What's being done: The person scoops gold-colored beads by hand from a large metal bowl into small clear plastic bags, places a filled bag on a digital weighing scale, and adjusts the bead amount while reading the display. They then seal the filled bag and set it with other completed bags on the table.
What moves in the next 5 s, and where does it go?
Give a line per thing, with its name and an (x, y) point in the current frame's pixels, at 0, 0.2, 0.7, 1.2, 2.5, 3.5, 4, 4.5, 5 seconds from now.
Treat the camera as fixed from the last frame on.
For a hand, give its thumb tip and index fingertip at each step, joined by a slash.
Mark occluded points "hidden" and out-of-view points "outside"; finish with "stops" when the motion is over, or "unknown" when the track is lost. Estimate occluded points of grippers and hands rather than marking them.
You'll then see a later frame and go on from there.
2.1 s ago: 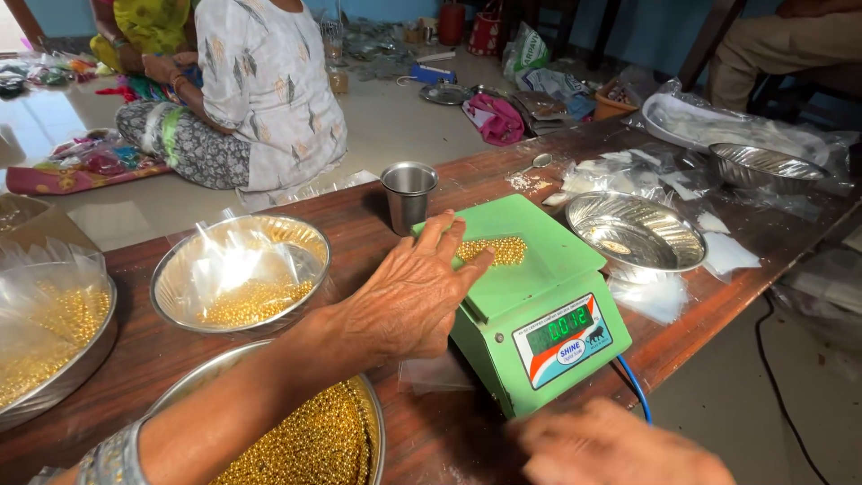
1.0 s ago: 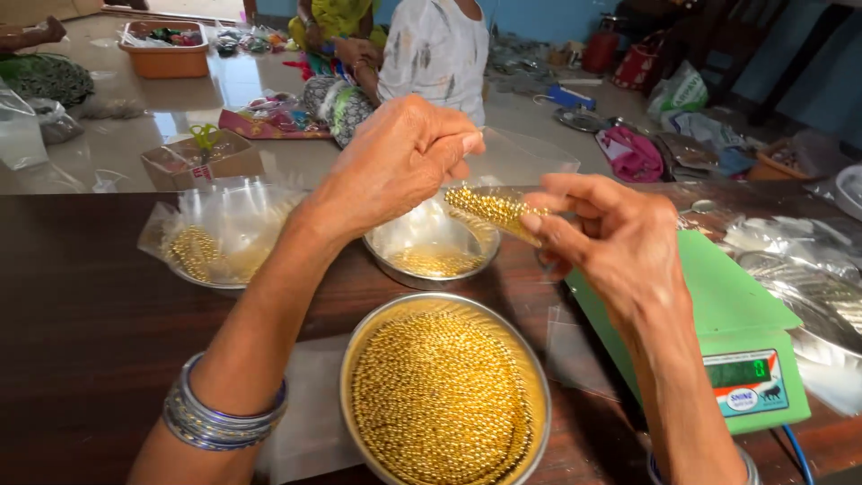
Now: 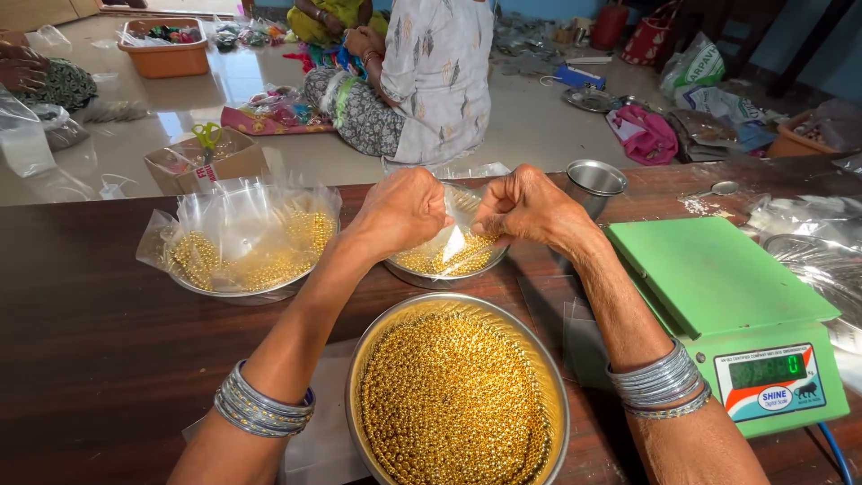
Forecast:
clear plastic bag of gold beads: (455, 240) (455, 241) (459, 249) (459, 250) (429, 259) stops
small clear plastic bag: hidden hidden hidden hidden (590, 336) (580, 295) (603, 332) (585, 357) (568, 380)
left hand: (447, 223)/(416, 227) (447, 219)/(421, 222) (435, 230)/(440, 220) (431, 231)/(441, 223) (486, 211)/(466, 202) (574, 291)/(585, 258) (640, 319)/(617, 256) (593, 346)/(571, 321) (609, 330)/(569, 294)
right hand: (476, 231)/(481, 229) (478, 244)/(488, 238) (480, 259)/(487, 248) (498, 250)/(488, 246) (583, 389)/(571, 366) (618, 357)/(589, 345) (594, 364)/(599, 374) (565, 372)/(574, 364) (579, 347)/(582, 334)

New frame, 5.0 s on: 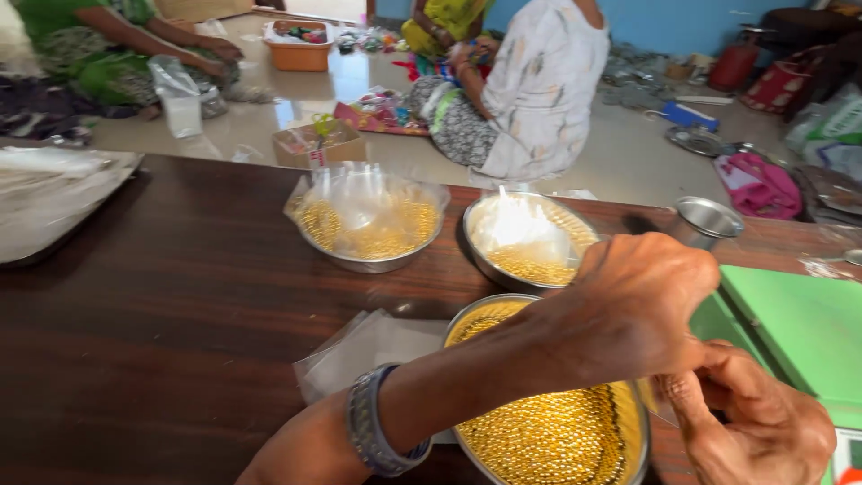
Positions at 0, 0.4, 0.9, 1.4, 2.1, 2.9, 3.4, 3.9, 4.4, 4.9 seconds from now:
small clear plastic bag: (657, 393) (650, 391) (641, 387) (633, 366) (622, 337) (519, 321) (548, 350) (560, 375) (557, 381) (549, 379)
left hand: (713, 348)/(675, 307) (709, 341)/(706, 337) (639, 344)/(641, 333) (641, 352)/(639, 342) (593, 314)/(598, 313) (523, 259)/(539, 248) (540, 309)/(553, 313) (524, 373)/(542, 347) (526, 379)/(538, 345) (528, 375)/(533, 342)
right hand: (670, 367)/(674, 356) (642, 370)/(657, 356) (627, 370)/(642, 331) (625, 379)/(616, 329) (635, 372)/(635, 346) (511, 434)/(511, 374) (605, 373)/(579, 383) (593, 349)/(581, 341) (570, 364)/(547, 360) (613, 349)/(561, 330)

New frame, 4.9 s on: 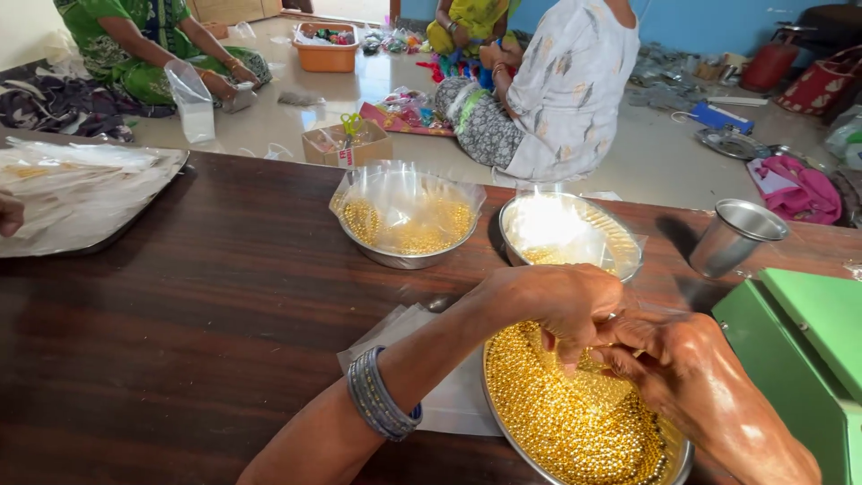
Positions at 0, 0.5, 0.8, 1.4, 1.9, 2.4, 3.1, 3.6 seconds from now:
small clear plastic bag: (593, 375) (600, 361) (608, 349) (600, 364) (608, 367) (600, 376) (622, 364) (667, 366)
left hand: (569, 370)/(574, 337) (558, 351)/(554, 314) (565, 344)/(550, 305) (556, 354)/(553, 329) (580, 365)/(571, 343) (565, 373)/(569, 349) (621, 355)/(596, 338) (671, 341)/(637, 331)
right hand: (664, 347)/(609, 325) (611, 456)/(602, 425) (582, 461)/(557, 419) (737, 359)/(648, 387) (658, 364)/(630, 348) (629, 365)/(607, 350) (666, 361)/(661, 363) (711, 352)/(713, 339)

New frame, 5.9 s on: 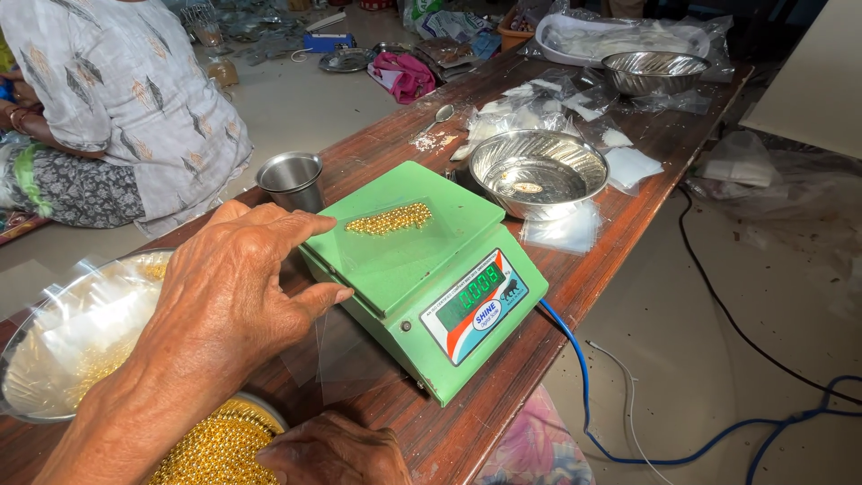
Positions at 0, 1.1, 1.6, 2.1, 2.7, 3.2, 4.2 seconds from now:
small clear plastic bag: (389, 226) (389, 226) (400, 233) (374, 219) (387, 192) (313, 265) (183, 369)
left hand: (335, 299)/(326, 224) (313, 292)/(299, 239) (385, 259)/(361, 241) (330, 205)/(320, 195) (352, 185)/(333, 169) (278, 244)/(276, 239) (141, 364)/(148, 359)
right hand: (282, 477)/(274, 457) outside unknown

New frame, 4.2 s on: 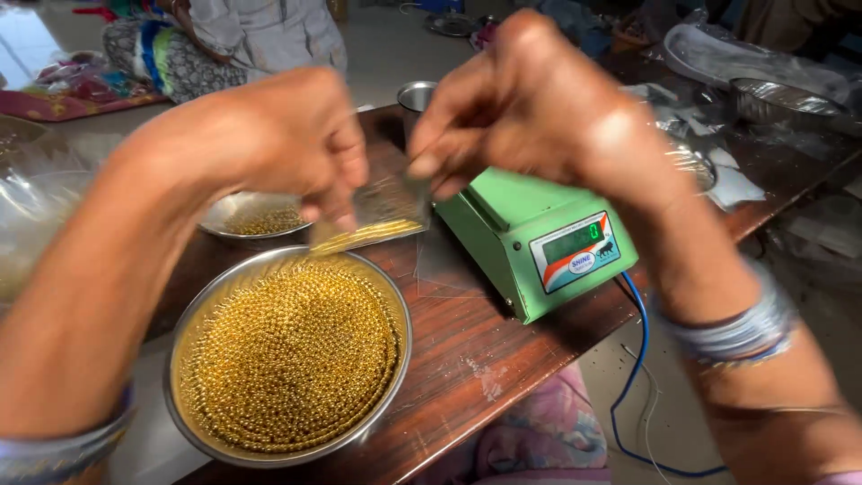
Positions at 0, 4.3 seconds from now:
small clear plastic bag: (373, 213) (518, 122)
left hand: (332, 204)/(336, 203) (493, 106)/(504, 92)

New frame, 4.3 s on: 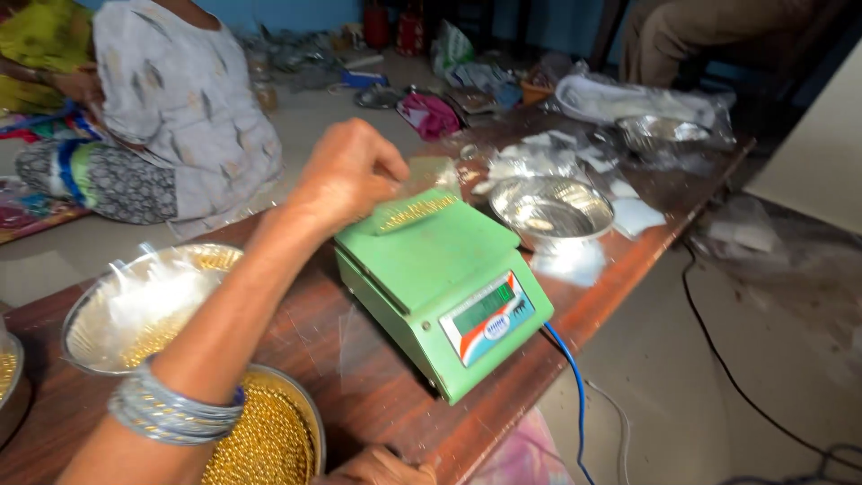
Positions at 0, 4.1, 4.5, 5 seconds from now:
small clear plastic bag: (415, 199) (426, 237) (426, 237) (435, 233)
left hand: (391, 186)/(399, 170) (402, 266)/(392, 222) (414, 260)/(396, 219) (410, 253)/(396, 229)

